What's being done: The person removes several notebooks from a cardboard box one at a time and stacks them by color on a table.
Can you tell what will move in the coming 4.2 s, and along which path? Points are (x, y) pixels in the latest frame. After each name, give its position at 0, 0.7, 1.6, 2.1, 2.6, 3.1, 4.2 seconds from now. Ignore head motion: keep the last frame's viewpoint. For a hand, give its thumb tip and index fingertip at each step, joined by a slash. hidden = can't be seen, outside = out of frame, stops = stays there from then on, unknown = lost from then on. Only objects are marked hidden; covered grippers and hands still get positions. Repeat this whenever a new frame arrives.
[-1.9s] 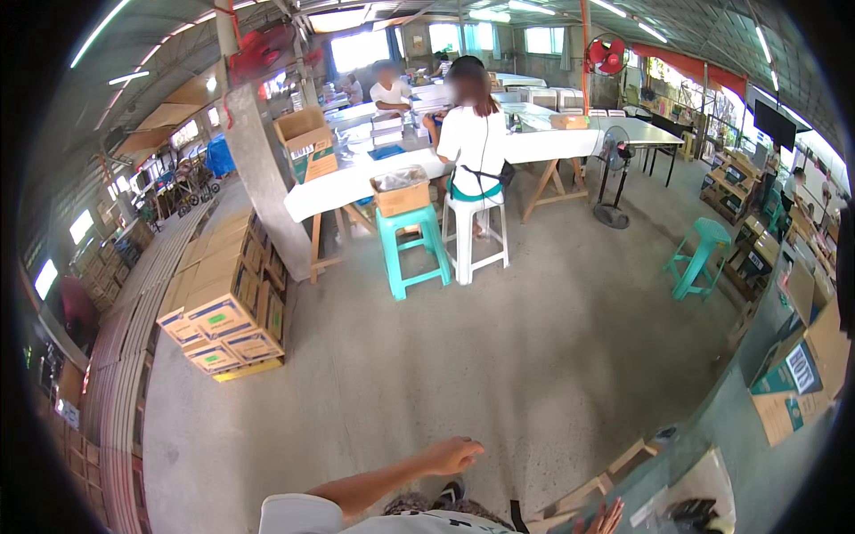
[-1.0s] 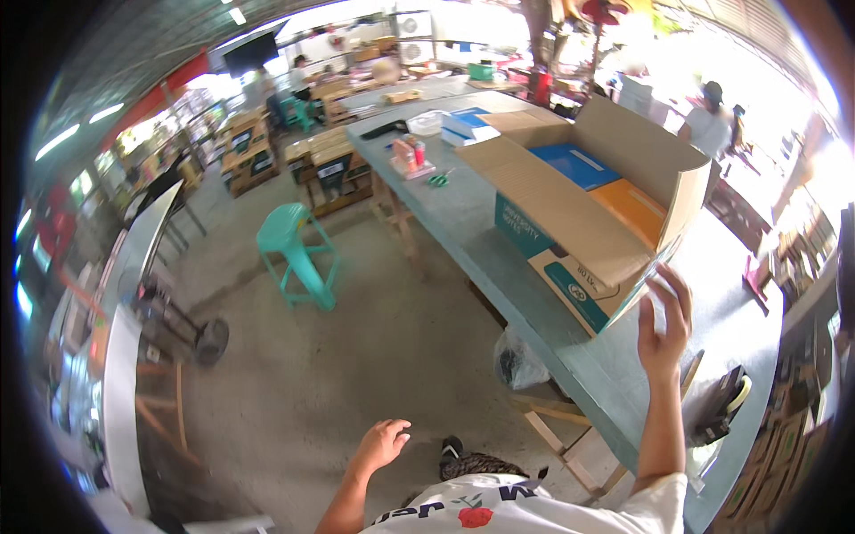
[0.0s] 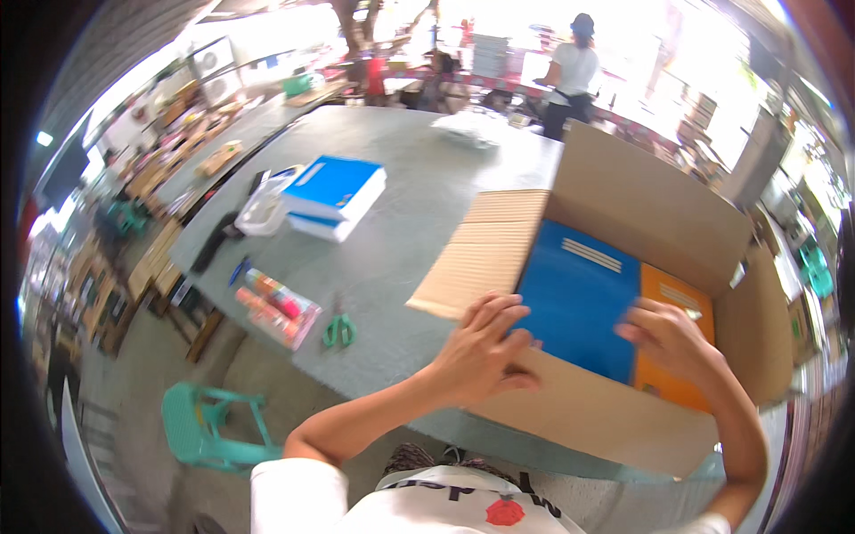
stack of blue spiral notebooks: (578, 296) (584, 304) (593, 272) (602, 269) (587, 305) (607, 269) (623, 280)
left hand: (534, 392)/(526, 347) (389, 270)/(384, 261) (494, 252)/(496, 256) (561, 262)/(564, 243) (447, 175)/(456, 162) (571, 281)/(558, 284) (586, 288)/(578, 307)
right hand: (629, 356)/(627, 347) (497, 342)/(513, 336) (585, 321)/(573, 307) (580, 327)/(586, 316) (514, 346)/(522, 345) (606, 321)/(586, 322) (625, 329)/(598, 322)

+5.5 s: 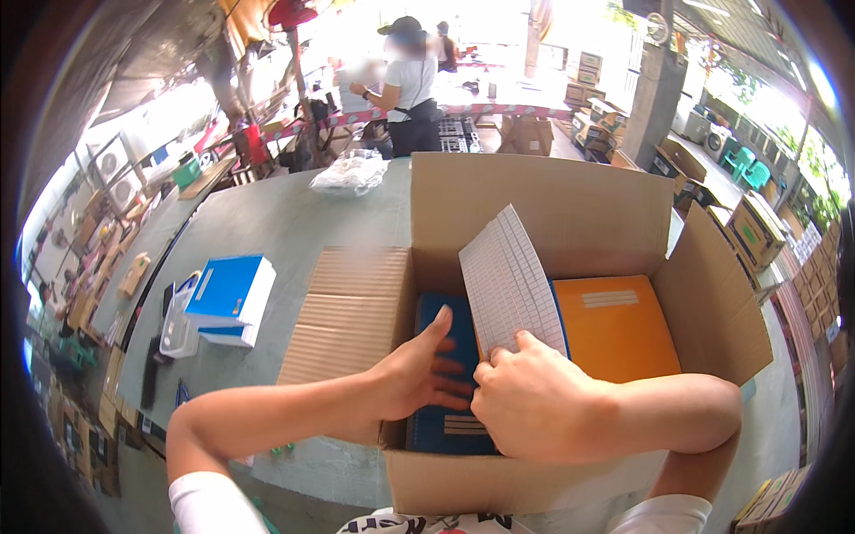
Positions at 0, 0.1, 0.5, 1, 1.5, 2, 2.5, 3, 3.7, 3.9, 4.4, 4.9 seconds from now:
stack of blue spiral notebooks: (514, 300) (499, 310) (505, 351) (163, 288) (201, 270) (209, 283) stops
stack of orange spiral notebooks: (615, 334) (615, 334) (615, 334) (615, 334) (615, 334) (615, 334) (615, 334) (615, 334) (613, 351) (614, 351) (625, 349) (624, 349)
left hand: (443, 309)/(456, 350) (448, 291)/(485, 338) (478, 353)/(477, 346) (115, 275)/(122, 273) (180, 279)/(194, 276) (192, 283)/(188, 270) (300, 321)/(326, 299) (537, 364)/(544, 361) (540, 364)/(543, 373) (541, 352)/(540, 369) (573, 347)/(567, 354) (576, 363)/(572, 364)
right hand: (495, 430)/(513, 412) (491, 447)/(511, 410) (667, 349)/(621, 368) (264, 262)/(256, 303) (214, 263)/(231, 267) (212, 265)/(244, 249) (510, 509)/(538, 452) (572, 401)/(574, 389) (576, 400)/(568, 393) (576, 397)/(573, 395) (627, 363)/(629, 364) (623, 367)/(624, 366)

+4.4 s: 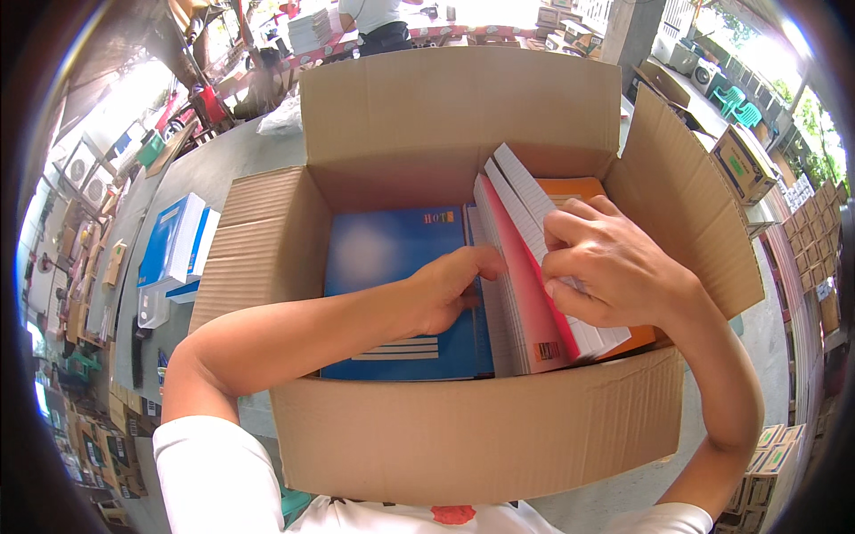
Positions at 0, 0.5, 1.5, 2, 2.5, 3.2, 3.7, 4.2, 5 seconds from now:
stack of orange spiral notebooks: (561, 264) (559, 264) (533, 258) (337, 215) (146, 278) (168, 298) (158, 219) (182, 222) (160, 226)
left hand: (502, 261)/(499, 270) (506, 281)/(506, 283) (535, 269)/(540, 267) (175, 245)/(208, 231) (81, 311)/(90, 292) (121, 290)/(140, 279) (127, 232)/(136, 224) (150, 230)/(156, 224) (313, 436)/(319, 393)
right hand: (562, 282)/(568, 284) (557, 287)/(562, 286) (608, 360)/(599, 337) (495, 193)/(470, 203) (211, 206)/(220, 242) (189, 231)/(200, 233) (171, 196)/(187, 191) (177, 242)/(192, 242) (469, 417)/(488, 362)

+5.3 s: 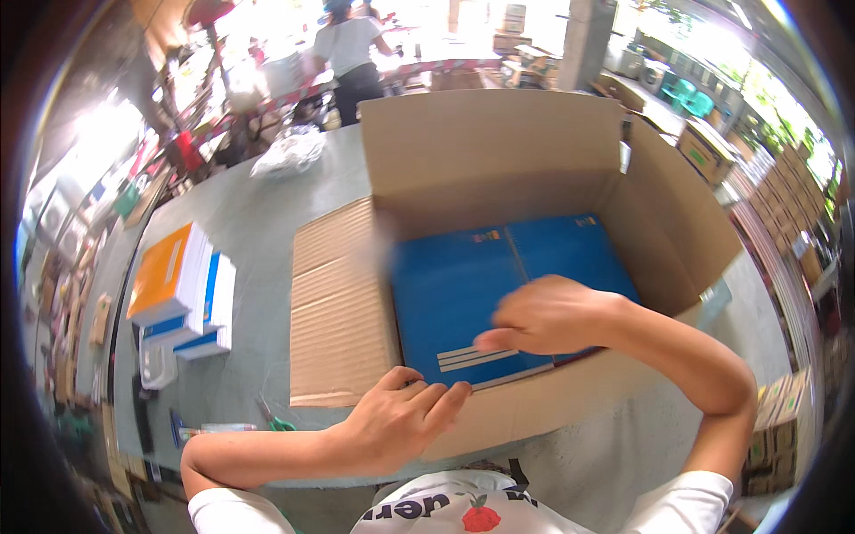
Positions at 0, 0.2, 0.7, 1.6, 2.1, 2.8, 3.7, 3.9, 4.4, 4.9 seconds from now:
stack of blue spiral notebooks: (461, 300) (461, 300) (466, 303) (451, 292) (467, 291) (469, 291) (359, 228) (166, 298) (127, 252) (154, 264)
left hand: (448, 425)/(458, 385) (454, 425)/(462, 391) (459, 428)/(466, 410) (443, 293)/(424, 289) (422, 274)/(419, 284) (444, 286)/(453, 308) (153, 257)/(183, 239) (87, 316)/(95, 305) (109, 266)/(120, 266) (124, 260)/(119, 260)
right hand: (487, 366)/(519, 349) (431, 377)/(419, 354) (469, 379)/(434, 361) (507, 356)/(456, 341) (523, 355)/(456, 333) (517, 347)/(463, 323) (571, 233)/(531, 290) (383, 142)/(316, 235) (147, 211)/(162, 217) (165, 208)/(196, 194)

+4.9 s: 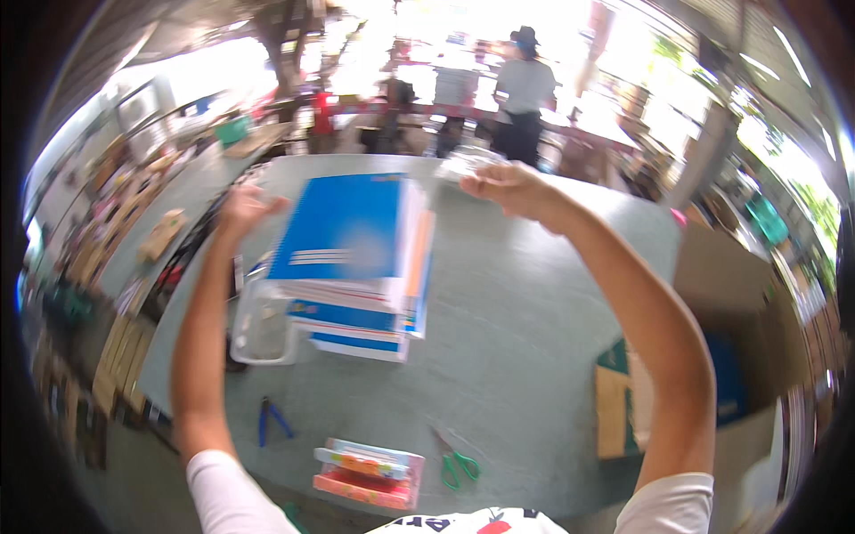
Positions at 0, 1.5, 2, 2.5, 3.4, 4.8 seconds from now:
stack of blue spiral notebooks: (724, 374) (708, 370) (707, 370) (714, 365) (712, 369) (257, 225)
pink spiral notebook: hidden (657, 397) (660, 394) (666, 390) (705, 387) (705, 387)
left hand: (287, 208)/(268, 203) (642, 372)/(657, 366) (649, 379)/(658, 376) (649, 383)/(654, 379) (721, 377)/(705, 381) (100, 265)/(169, 248)
right hand: (457, 191)/(472, 192) (678, 398)/(680, 394) (681, 409)/(681, 401) (706, 398)/(704, 392) (741, 516)/(743, 502) (472, 140)/(450, 138)

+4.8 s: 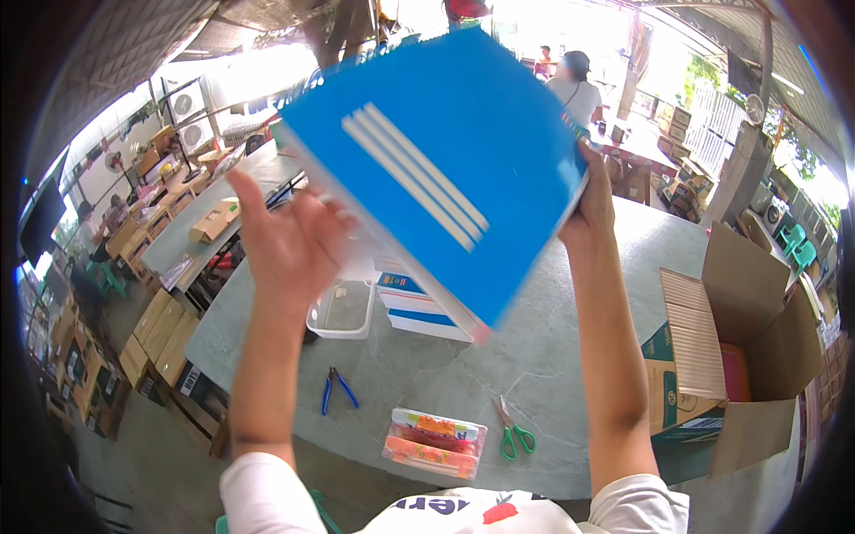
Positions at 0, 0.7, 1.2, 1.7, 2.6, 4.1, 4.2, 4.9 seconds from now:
stack of blue spiral notebooks: (434, 174) (430, 193) (461, 193) (456, 188) stops
pink spiral notebook: (735, 373) (735, 373) (735, 373) (735, 373) (708, 375) hidden hidden hidden
stack of blue spiral notebooks: (677, 397) (677, 397) (677, 397) (677, 397) (677, 397) (677, 376) (670, 378) (670, 382)
left hand: (273, 173)/(364, 171) (380, 186)/(378, 194) (393, 177)/(372, 163) (684, 244)/(693, 226) (699, 352)/(688, 345) (527, 374)/(520, 357) (531, 375)/(519, 362) (574, 372)/(557, 367)
right hand: (571, 144)/(550, 142) (504, 228)/(498, 256) (490, 188)/(481, 207) (738, 430)/(743, 395) (722, 438)/(719, 414) (665, 423)/(637, 407) (659, 424)/(629, 412) (660, 418)/(630, 411)

